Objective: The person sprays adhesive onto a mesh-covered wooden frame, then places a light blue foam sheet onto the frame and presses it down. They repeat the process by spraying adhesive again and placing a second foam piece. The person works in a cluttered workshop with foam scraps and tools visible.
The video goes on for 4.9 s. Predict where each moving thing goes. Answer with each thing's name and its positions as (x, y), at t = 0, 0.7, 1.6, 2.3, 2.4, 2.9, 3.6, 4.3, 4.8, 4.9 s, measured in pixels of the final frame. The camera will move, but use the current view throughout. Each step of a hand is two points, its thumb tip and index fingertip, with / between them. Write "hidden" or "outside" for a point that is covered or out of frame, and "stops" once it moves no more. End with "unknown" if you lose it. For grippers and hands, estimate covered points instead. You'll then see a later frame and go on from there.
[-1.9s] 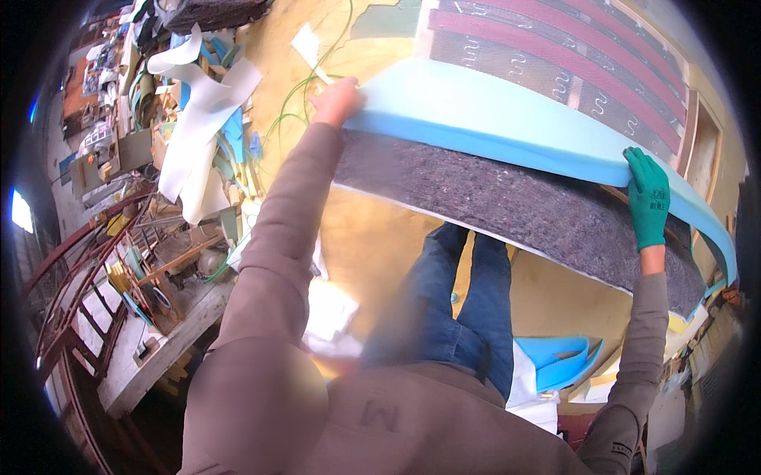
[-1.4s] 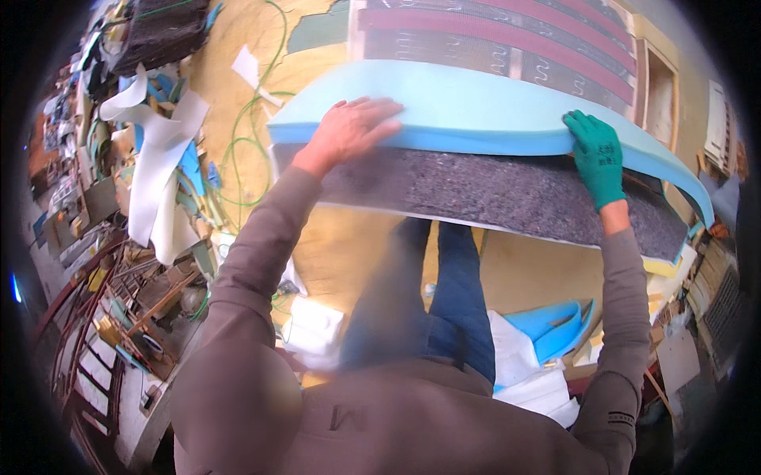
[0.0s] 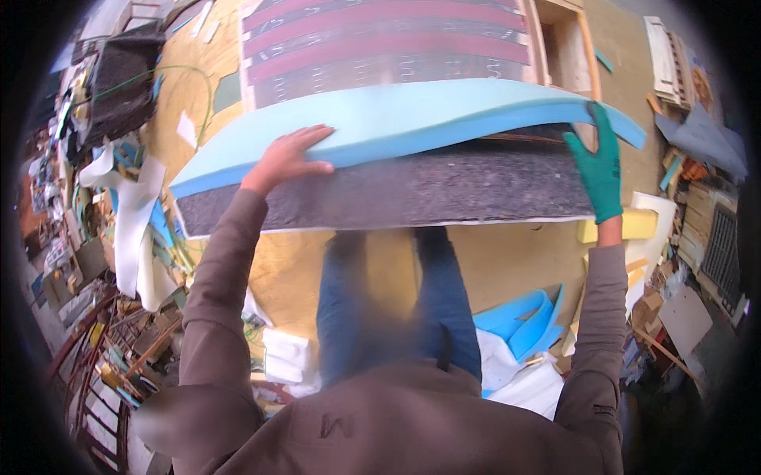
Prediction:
light blue foam sheet: (398, 119) (422, 115) (511, 122) (515, 117) (524, 111) (529, 118) (559, 120) (536, 119) (528, 118) (526, 118)
left hand: (329, 169)/(330, 128) (385, 163)/(392, 122) (471, 159)/(458, 113) (552, 154)/(549, 125) (550, 150)/(548, 123) (548, 153)/(548, 132) (584, 154)/(586, 135) (587, 148)/(585, 134) (589, 151)/(585, 139) (589, 151)/(585, 140)
right hand: (569, 134)/(590, 105) (631, 126)/(622, 133) (603, 136)/(595, 133) (609, 129)/(598, 114) (610, 122)/(598, 106) (593, 143)/(582, 135) (593, 131)/(578, 125) (575, 104)/(557, 103) (569, 107)/(551, 109) (565, 106)/(550, 109)

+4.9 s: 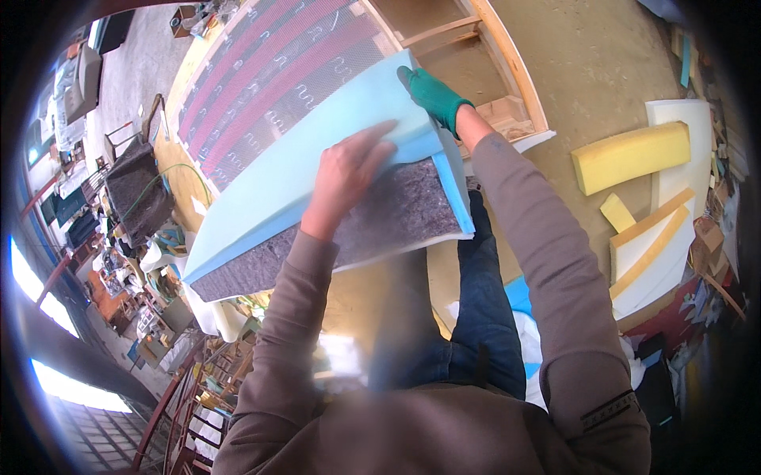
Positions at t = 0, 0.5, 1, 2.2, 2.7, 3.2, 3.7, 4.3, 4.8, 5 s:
light blue foam sheet: (297, 164) (294, 172) (273, 194) (272, 189) (285, 186) (296, 160) (317, 144) (334, 132) (341, 142) (341, 141)
left hand: (390, 147)/(391, 127) (385, 142)/(393, 126) (336, 190)/(335, 156) (321, 204)/(315, 168) (367, 184)/(360, 139) (363, 174)/(361, 138) (375, 119)/(373, 106) (377, 122)/(387, 101) (376, 134)/(386, 115) (374, 138)/(383, 121)
right hand: (398, 72)/(408, 76) (409, 74)/(410, 70) (412, 119)/(389, 113) (357, 171)/(358, 144) (393, 124)/(392, 117) (491, 105)/(479, 95) (428, 116)/(424, 106) (411, 53)/(412, 58) (376, 63)/(382, 52) (366, 60)/(372, 48)

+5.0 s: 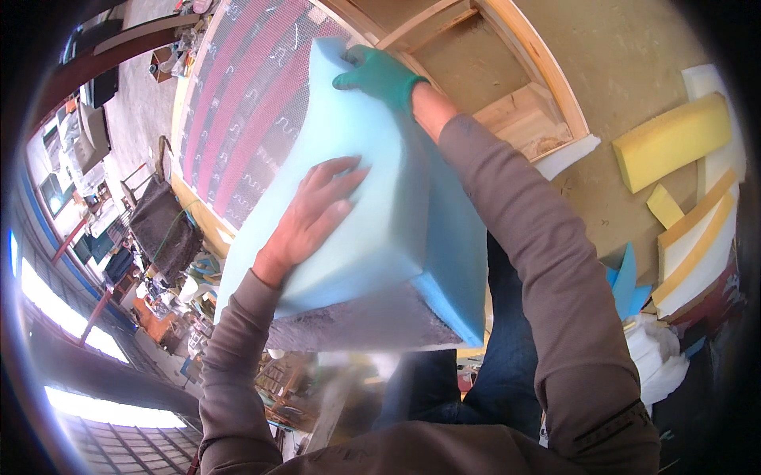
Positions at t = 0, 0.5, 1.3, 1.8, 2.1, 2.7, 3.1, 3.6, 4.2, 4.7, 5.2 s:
light blue foam sheet: (319, 204) (319, 200) (292, 204) (300, 211) (300, 212) (308, 209) (319, 194) (319, 196) (277, 220) (274, 245) (286, 232)
left hand: (349, 208)/(363, 173) (352, 208)/(363, 175) (359, 196)/(370, 157) (366, 176)/(371, 155) (366, 177)/(370, 158) (363, 176)/(366, 157) (389, 96)/(365, 120) (382, 116)/(372, 119) (361, 188)/(369, 162) (279, 234)/(285, 212) (299, 235)/(313, 214)
right hand: (333, 83)/(342, 62) (347, 78)/(364, 61) (393, 83)/(393, 76) (359, 97)/(363, 86) (348, 105)/(341, 88) (382, 76)/(380, 71) (473, 78)/(464, 70) (413, 123)/(408, 108) (447, 110)/(441, 102) (315, 149)/(323, 126) (333, 185)/(345, 167)

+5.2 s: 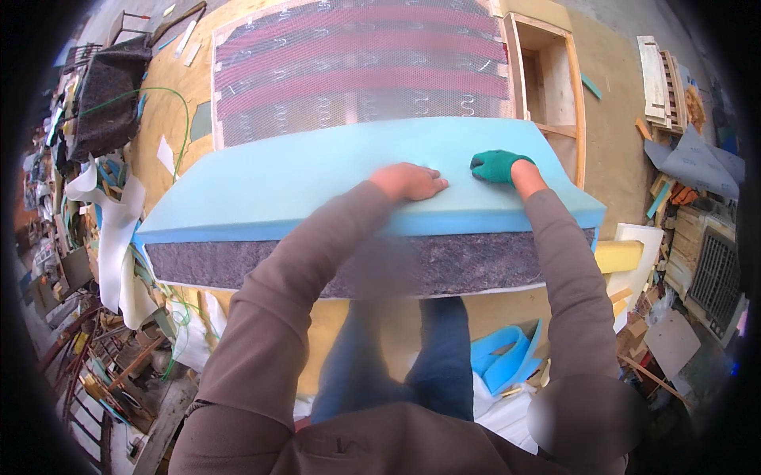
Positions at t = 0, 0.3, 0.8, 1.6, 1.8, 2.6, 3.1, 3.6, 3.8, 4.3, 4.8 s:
light blue foam sheet: (371, 176) (371, 180) (378, 189) (357, 187) (348, 188) (315, 193) (305, 191) (298, 199) (305, 201) (293, 194) (264, 183)
left hand: (444, 184)/(437, 178) (395, 157)/(393, 155) (391, 114)/(372, 111) (381, 133)/(376, 121) (378, 126)/(378, 119) (330, 157)/(341, 149) (289, 200)/(295, 189) (290, 198)/(295, 190) (291, 202)/(296, 189) (262, 196)/(268, 183) (205, 202)/(216, 192)
right hand: (471, 169)/(469, 165) (441, 179)/(440, 172) (449, 185)/(448, 178) (398, 155)/(395, 161) (382, 148)/(380, 148) (353, 183)/(350, 178) (321, 124)/(337, 109) (306, 120)/(319, 102) (316, 144)/(326, 133) (288, 168)/(293, 145) (291, 176)/(300, 165)

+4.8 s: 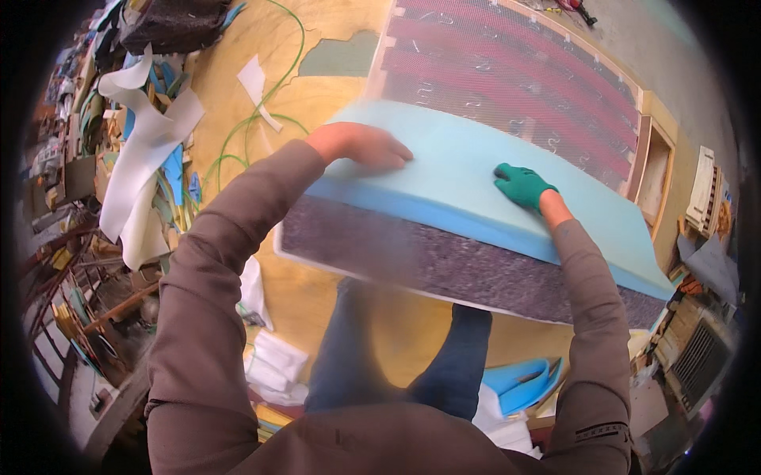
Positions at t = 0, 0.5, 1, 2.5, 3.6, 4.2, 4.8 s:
light blue foam sheet: (476, 178) (463, 185) (441, 180) (430, 159) (435, 163) (413, 159) (418, 158)
left hand: (398, 167)/(404, 158) (372, 156)/(391, 152) (424, 190)/(452, 179) (451, 201)/(465, 194) (346, 144)/(355, 144) (393, 186)/(406, 188) (397, 181)/(406, 181)
right hand: (498, 183)/(497, 173) (501, 188)/(500, 178) (442, 105)/(456, 111) (419, 81)/(430, 88) (421, 87)/(434, 84) (438, 116)/(446, 99) (407, 95)/(424, 94)

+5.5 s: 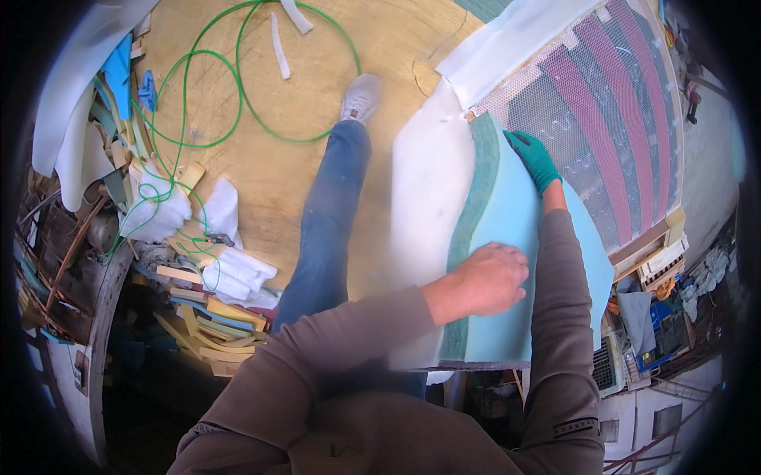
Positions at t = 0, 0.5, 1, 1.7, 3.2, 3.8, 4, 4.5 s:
light blue foam sheet: (529, 252) (529, 251) (525, 254) (522, 259) (511, 262) (500, 259) (505, 258) (512, 263)
left hand: (519, 293)/(515, 280) (527, 250)/(523, 229) (504, 177)/(473, 142) (499, 143)/(467, 114) (486, 136)/(474, 136) (477, 129)/(464, 127) (485, 125)/(474, 115) (544, 183)/(536, 161)
right hand: (505, 136)/(509, 135) (503, 140)/(505, 135) (515, 129)/(517, 133) (495, 131)/(493, 134) (479, 122)/(482, 126) (482, 117)/(483, 119) (520, 114)/(512, 109) (556, 188)/(564, 177)

